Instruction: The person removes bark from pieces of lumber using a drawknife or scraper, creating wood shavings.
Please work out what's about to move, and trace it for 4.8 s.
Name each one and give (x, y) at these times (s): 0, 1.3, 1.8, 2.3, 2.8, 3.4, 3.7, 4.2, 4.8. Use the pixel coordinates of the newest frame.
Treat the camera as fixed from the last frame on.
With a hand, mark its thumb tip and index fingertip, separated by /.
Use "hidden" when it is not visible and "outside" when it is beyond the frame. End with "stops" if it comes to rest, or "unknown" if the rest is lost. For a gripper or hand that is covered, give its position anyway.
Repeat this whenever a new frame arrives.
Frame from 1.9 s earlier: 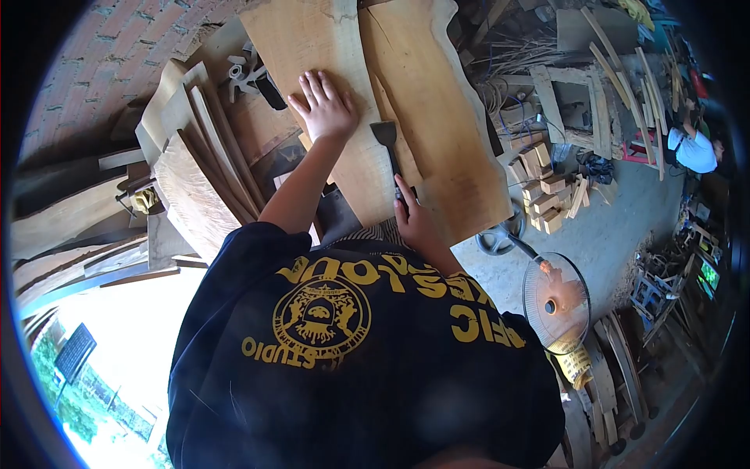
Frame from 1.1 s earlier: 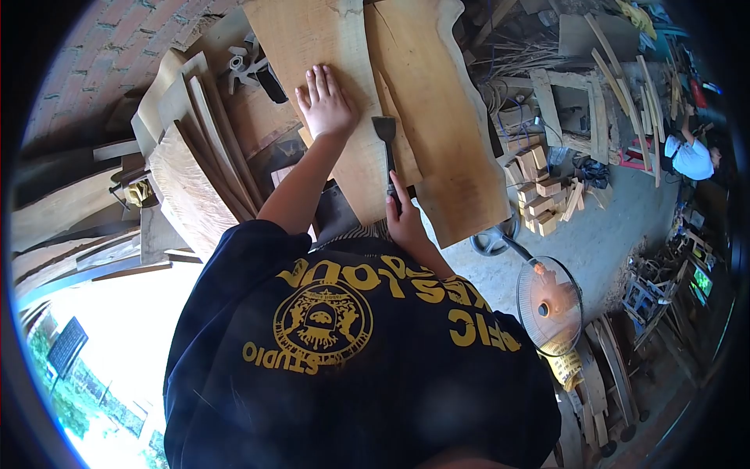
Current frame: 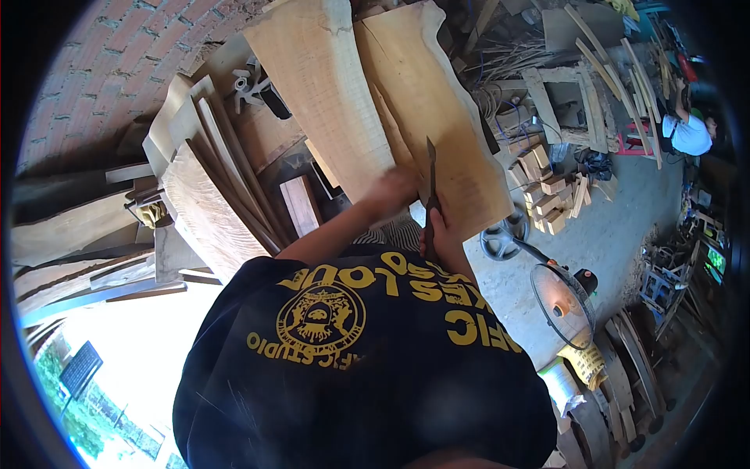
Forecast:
dark metal scraper with wide blade: (432, 193) (360, 99) (372, 119) (334, 70) (373, 161) (366, 184) (365, 187) (368, 185) (262, 57)
tapered wood slab with one pale live edge: (326, 84) (327, 92) (328, 91) (328, 91) (334, 98) (334, 104) (327, 87) (337, 92) (335, 90)
left hand: (411, 198)/(417, 185) (317, 104)/(303, 88) (319, 109)/(304, 92) (322, 108)/(304, 93) (309, 111)/(293, 92) (363, 216)/(352, 205) (377, 200)/(372, 191) (385, 212)/(378, 204) (383, 219)/(371, 208)
right hand: (432, 210)/(435, 193) (371, 132)/(367, 106) (389, 158)/(383, 132) (349, 98)/(342, 74) (389, 197)/(383, 168) (381, 217)/(376, 191) (380, 220)/(376, 194) (383, 216)/(377, 193) (267, 76)/(267, 58)

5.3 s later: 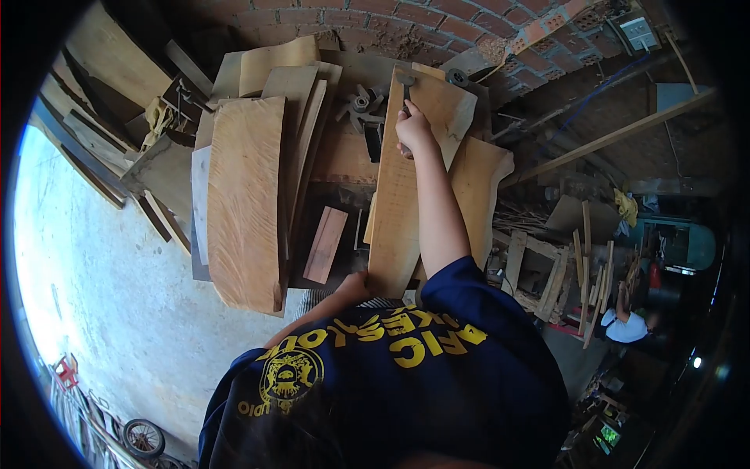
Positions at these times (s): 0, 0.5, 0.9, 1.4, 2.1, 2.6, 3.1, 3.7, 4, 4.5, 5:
dark metal scraper with wide blade: (407, 101) (410, 91) (412, 134) (422, 119) (439, 114) (451, 133) (442, 178) (451, 167) (454, 156) (453, 164) (457, 158)
left hand: (377, 292)/(368, 279) (379, 292)/(371, 277) (381, 292)/(377, 280) (385, 290)/(383, 279) (385, 278)/(378, 266) (379, 274)/(378, 265) (382, 276)/(378, 268) (382, 277)/(375, 265) (376, 275)/(373, 266) (377, 276)/(367, 266) (378, 278)/(367, 266)
right hand: (401, 114)/(406, 101) (404, 99)/(410, 89) (406, 154)/(412, 139) (414, 132)/(421, 120) (434, 127)/(438, 115) (441, 145)/(449, 133) (431, 197)/(441, 181) (441, 186)/(449, 170) (443, 173)/(452, 160) (444, 185)/(451, 172) (447, 174)/(455, 163)

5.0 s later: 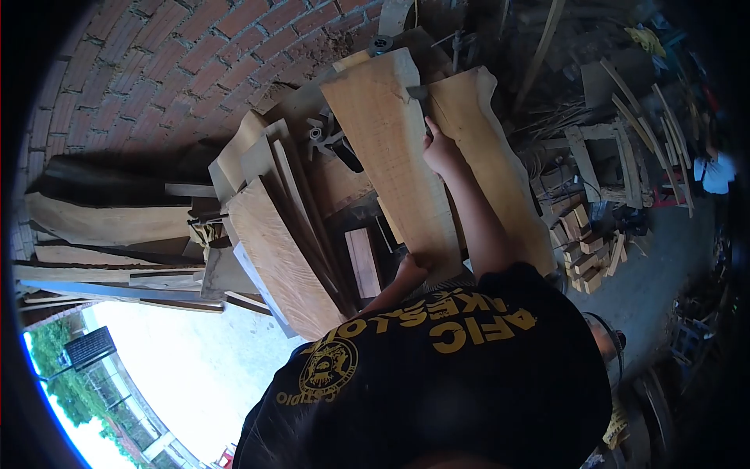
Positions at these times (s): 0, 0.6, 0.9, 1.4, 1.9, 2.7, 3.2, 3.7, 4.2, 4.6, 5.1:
dark metal scraper with wide blade: (425, 116) (421, 104) (414, 77) (416, 79) (424, 103) (426, 120) (424, 122) (425, 111) (424, 96) (425, 105) (427, 96)
right hand: (426, 138)/(429, 120) (422, 127)/(423, 108) (414, 96)/(417, 81) (416, 97)/(417, 80) (426, 123)/(428, 106) (423, 143)/(428, 121) (422, 149)/(427, 128) (423, 135)/(427, 117) (418, 116)/(424, 99) (426, 127)/(429, 111) (427, 115)/(429, 99)

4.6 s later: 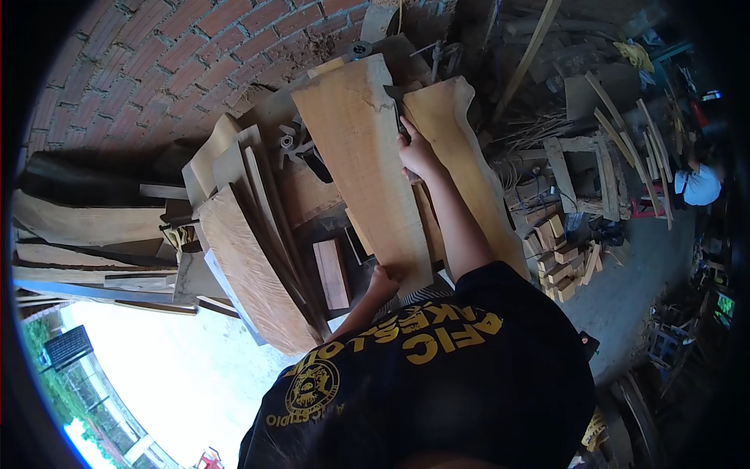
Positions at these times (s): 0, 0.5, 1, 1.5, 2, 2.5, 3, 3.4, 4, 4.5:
dark metal scraper with wide blade: (400, 116) (402, 107) (405, 116) (406, 114) (407, 110) (408, 101) (403, 101) (401, 100) (395, 92) (388, 81)
left hand: (403, 276)/(384, 270) (394, 280)/(378, 273) (397, 278)/(375, 272) (396, 184)/(383, 157) (399, 197)/(387, 159) (400, 199)/(388, 161) unknown
right hand: (399, 139)/(404, 122) (400, 127)/(404, 110) (404, 140)/(407, 121) (405, 133)/(408, 116) (407, 133)/(410, 117) (412, 121)/(412, 107) (404, 119)/(405, 105) (403, 121)/(404, 107) (395, 111)/(397, 97) (384, 96)/(387, 82)

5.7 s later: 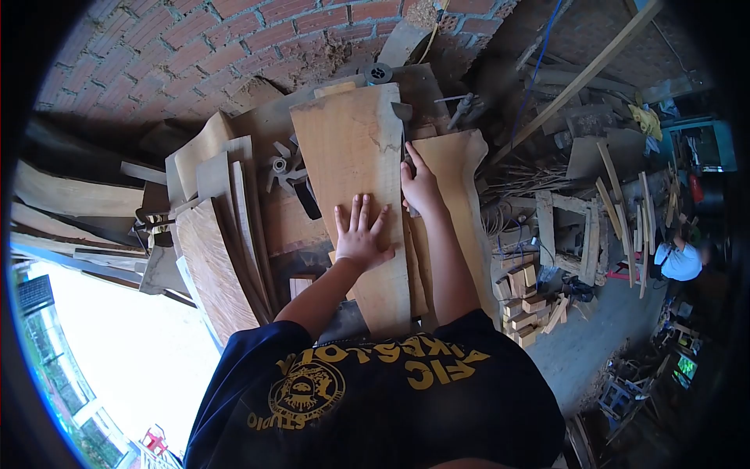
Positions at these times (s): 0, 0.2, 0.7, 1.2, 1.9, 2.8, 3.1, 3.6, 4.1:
dark metal scraper with wide blade: (407, 141) (404, 121) (407, 121) (407, 126) (403, 121) (409, 220) (421, 289) (458, 333) (446, 332)
tapered wood slab with one pale live edge: (360, 196) (360, 196) (359, 196) (359, 196) hidden (359, 204) (362, 210) (368, 216) (291, 256)
right hand: (402, 164)/(407, 144) (401, 143)/(405, 125) (405, 143)/(410, 126) (405, 146)/(409, 129) (399, 148)/(404, 130) (412, 250)/(414, 224) (418, 318)/(424, 294) (443, 357)/(455, 343) (435, 356)/(447, 341)

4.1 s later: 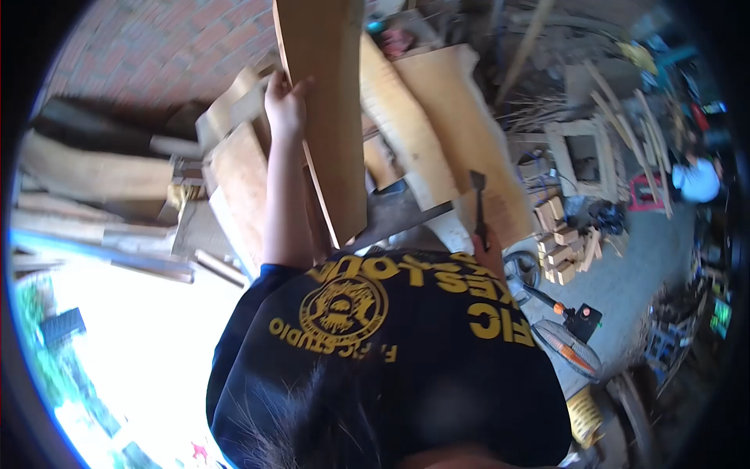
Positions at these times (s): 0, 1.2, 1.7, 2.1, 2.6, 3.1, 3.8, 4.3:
dark metal scraper with wide blade: (480, 209) (470, 214) (532, 224) (521, 208) (429, 209) (415, 209) stops
tapered wood slab with one pale live edge: (326, 94) (253, 186) stops
small yellowish wood block: (379, 162) (379, 162) (363, 161) (365, 166) (375, 184) (386, 179) stops
left hand: (309, 79)/(302, 79) (369, 196)/(359, 177) (400, 164)/(362, 156) (381, 185)/(349, 166) (386, 210)/(362, 191) (407, 206)/(368, 172) stops
right hand: (475, 236)/(484, 223) (468, 243)/(474, 229) (525, 251)/(527, 242) (519, 242)/(523, 226) (447, 241)/(445, 216) (430, 241)/(428, 215) (416, 242)/(419, 217) (420, 240)/(422, 214)

